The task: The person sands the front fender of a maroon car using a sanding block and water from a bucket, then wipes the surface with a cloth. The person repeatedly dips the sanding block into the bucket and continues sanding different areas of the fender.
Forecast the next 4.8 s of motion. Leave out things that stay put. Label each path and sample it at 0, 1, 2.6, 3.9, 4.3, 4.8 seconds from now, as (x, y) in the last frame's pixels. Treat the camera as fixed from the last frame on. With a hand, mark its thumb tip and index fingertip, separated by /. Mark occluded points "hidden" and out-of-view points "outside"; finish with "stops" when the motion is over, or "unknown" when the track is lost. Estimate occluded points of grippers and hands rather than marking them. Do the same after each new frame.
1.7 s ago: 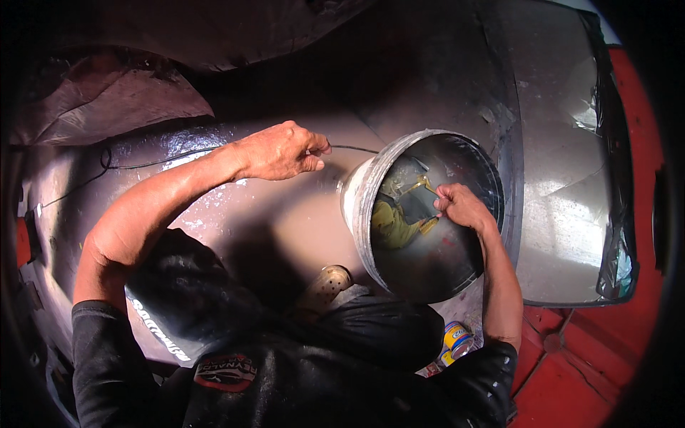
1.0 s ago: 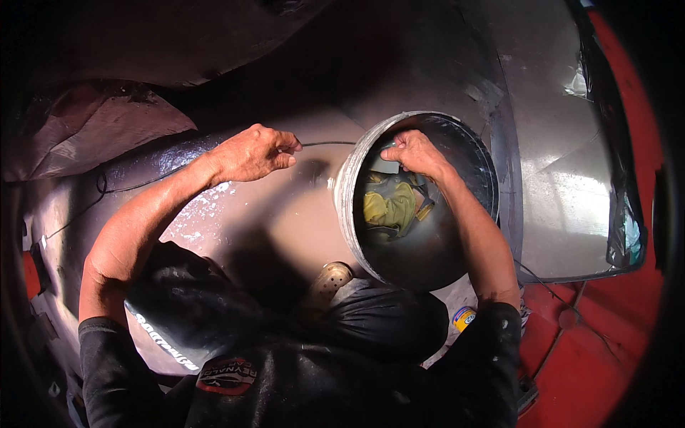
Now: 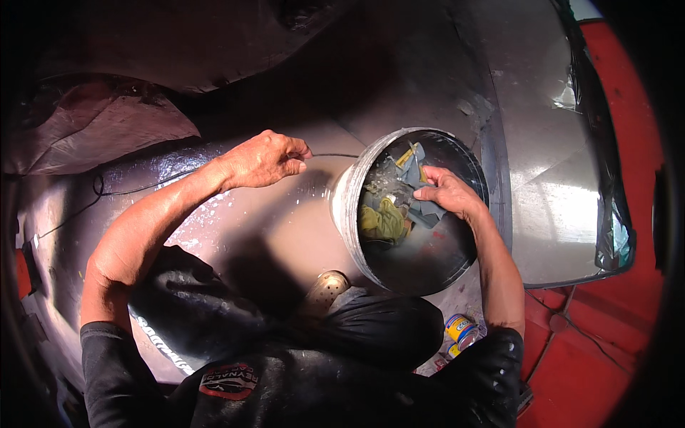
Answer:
folded grey and yellow sandpaper: (420, 190) (371, 200) (403, 174) (377, 195) (398, 162) (470, 36)
left hand: (303, 167)/(305, 155) (298, 169)/(297, 155) (383, 184)/(345, 174) (324, 189)/(338, 168) (308, 173)/(329, 149) (245, 49)/outside
right hand: (416, 197)/(408, 185) (362, 221)/(360, 214) (429, 186)/(432, 181) (370, 196)/(367, 190) (364, 197)/(363, 193) (462, 25)/(446, 33)

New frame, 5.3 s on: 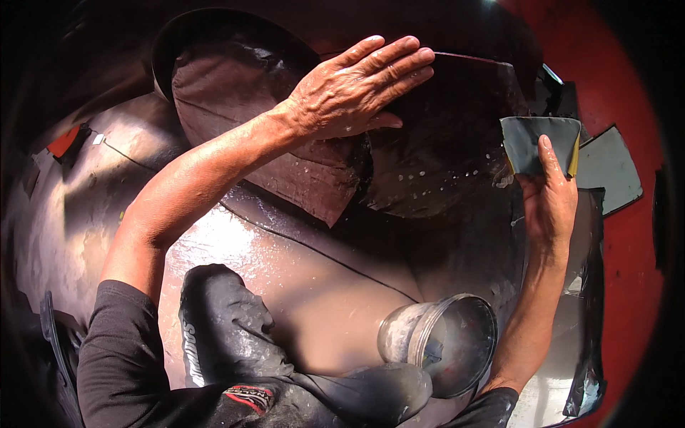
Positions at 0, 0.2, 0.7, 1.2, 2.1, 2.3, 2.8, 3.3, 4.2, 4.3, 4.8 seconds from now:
folded grey and yellow sandpaper: (538, 146) (548, 126) (459, 108) (459, 104) (519, 141) (481, 104) (498, 136) (396, 111) (355, 127) (378, 170) (355, 117)
left hand: (396, 121)/(432, 72) (343, 109)/(376, 68) (343, 98)/(369, 51) (335, 98)/(355, 49) (352, 99)/(371, 50) (340, 97)/(360, 50) (323, 113)/(341, 66) (258, 191)/(272, 159) (269, 196)/(279, 166) (260, 198)/(267, 167) (257, 191)/(265, 162)
right hand: (552, 136)/(542, 130) (528, 120)/(535, 101) (458, 115)/(464, 77) (469, 115)/(464, 71) (514, 137)/(525, 113) (485, 109)/(491, 72) (485, 138)/(498, 101) (403, 121)/(399, 78) (370, 143)/(357, 98) (390, 176)/(382, 140) (373, 128)/(358, 87)

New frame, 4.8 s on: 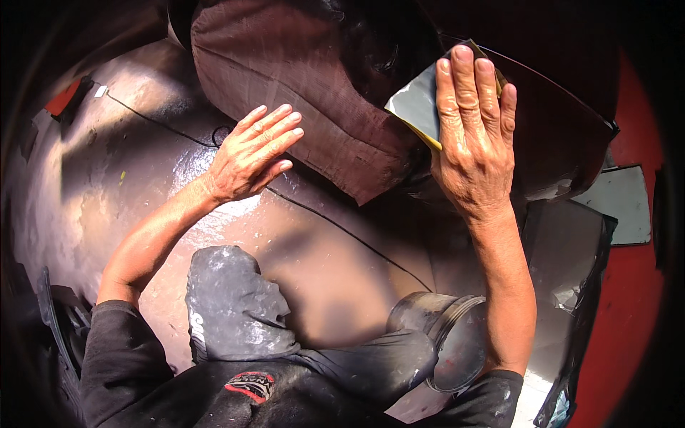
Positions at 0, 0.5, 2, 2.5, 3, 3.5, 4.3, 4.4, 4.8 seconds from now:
folded grey and yellow sandpaper: (430, 101) (440, 112) (445, 103) (465, 119) (412, 82) (434, 162) (449, 165) (449, 141) (446, 109)
left hand: (287, 163)/(300, 130) (294, 174)/(310, 140) (295, 178)/(308, 145) (292, 178)/(303, 146) (302, 185)/(317, 150) (291, 181)/(306, 149) (286, 179)/(299, 145) (289, 177)/(301, 145) (292, 177)/(306, 142)
right hand: (448, 118)/(441, 65) (450, 130)/(451, 77) (466, 118)/(449, 65) (479, 128)/(477, 81) (438, 103)/(419, 51) (447, 171)/(446, 133) (453, 168)/(462, 134) (460, 149)/(466, 111) (453, 122)/(460, 77)

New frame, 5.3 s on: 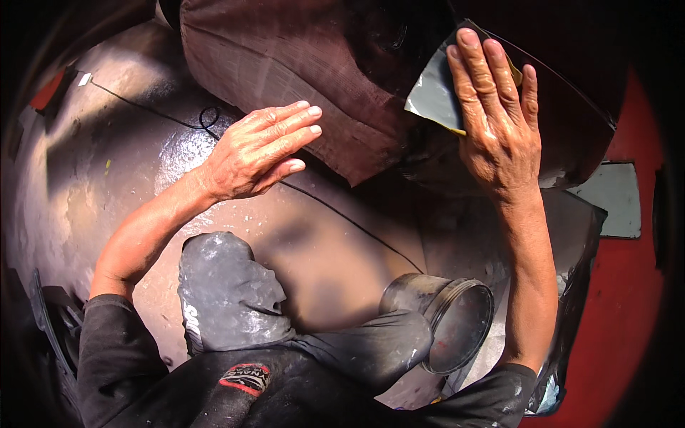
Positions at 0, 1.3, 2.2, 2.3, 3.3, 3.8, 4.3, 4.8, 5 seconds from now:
folded grey and yellow sandpaper: (447, 86) (445, 97) (487, 170) (486, 149) (481, 111) (498, 121) (485, 63) (510, 64) (509, 78)
left hand: (299, 164)/(317, 128) (309, 160)/(328, 124) (414, 163)/(447, 141) (407, 173)/(437, 151) (359, 195)/(384, 179) (365, 201)/(389, 186) (358, 198)/(383, 183) (363, 200)/(389, 185) (364, 204)/(389, 191)
right hand: (474, 102)/(453, 51) (455, 111)/(460, 65) (487, 157)/(488, 153) (469, 132)/(486, 137) (462, 95)/(480, 111) (474, 91)/(492, 104) (466, 48)/(494, 63) (488, 48)/(517, 59) (491, 62)/(522, 74)

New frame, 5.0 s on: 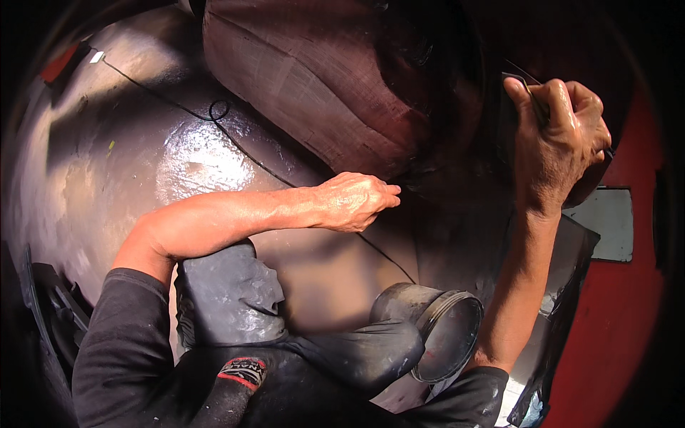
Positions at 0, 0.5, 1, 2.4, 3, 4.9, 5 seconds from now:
folded grey and yellow sandpaper: (522, 102) (509, 131) (500, 81) (412, 322) hidden (586, 192) (583, 181)
left hand: (369, 210)/(394, 200) (370, 210)/(396, 200) (369, 207)/(397, 196) (395, 150)/(434, 148) (407, 168)/(440, 160) (580, 151)/(607, 157) (581, 156)/(607, 156)
right hand: (507, 85)/(534, 99) (490, 113)/(507, 130) (482, 79)/(503, 97) (398, 325)/(398, 317) (394, 323)/(392, 318) (582, 190)/(588, 182) (580, 180)/(587, 175)

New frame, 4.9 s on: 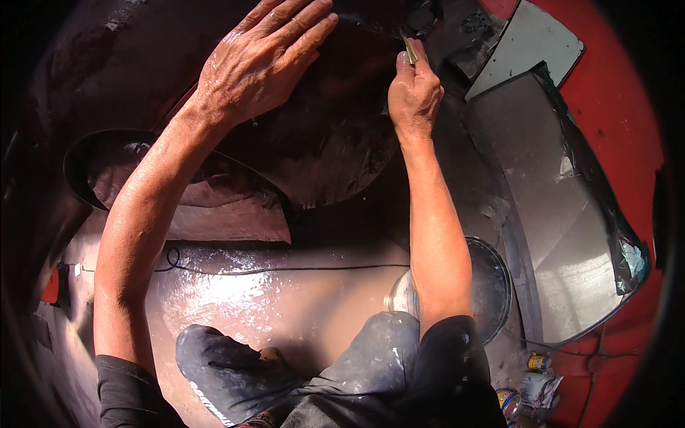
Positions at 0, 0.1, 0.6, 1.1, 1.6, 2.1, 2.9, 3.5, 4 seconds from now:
folded grey and yellow sandpaper: (409, 49) (384, 50) (363, 58) (369, 55) (374, 85) (342, 92) (300, 77) (445, 183) (440, 300)
left hand: (306, 51)/(331, 13) (307, 53)/(324, 14) (296, 47)/(334, 13) (296, 66)/(319, 22) (213, 149)/(221, 104) (195, 199)/(193, 162) (185, 195)/(185, 159) (234, 143)/(236, 82) (329, 119)/(334, 54)
right hand: (398, 55)/(402, 41) (374, 55)/(385, 40) (343, 61)/(357, 42) (346, 63)/(357, 39) (353, 93)/(368, 65) (314, 117)/(311, 79) (276, 106)/(261, 71) (470, 178)/(456, 170) (438, 303)/(433, 297)

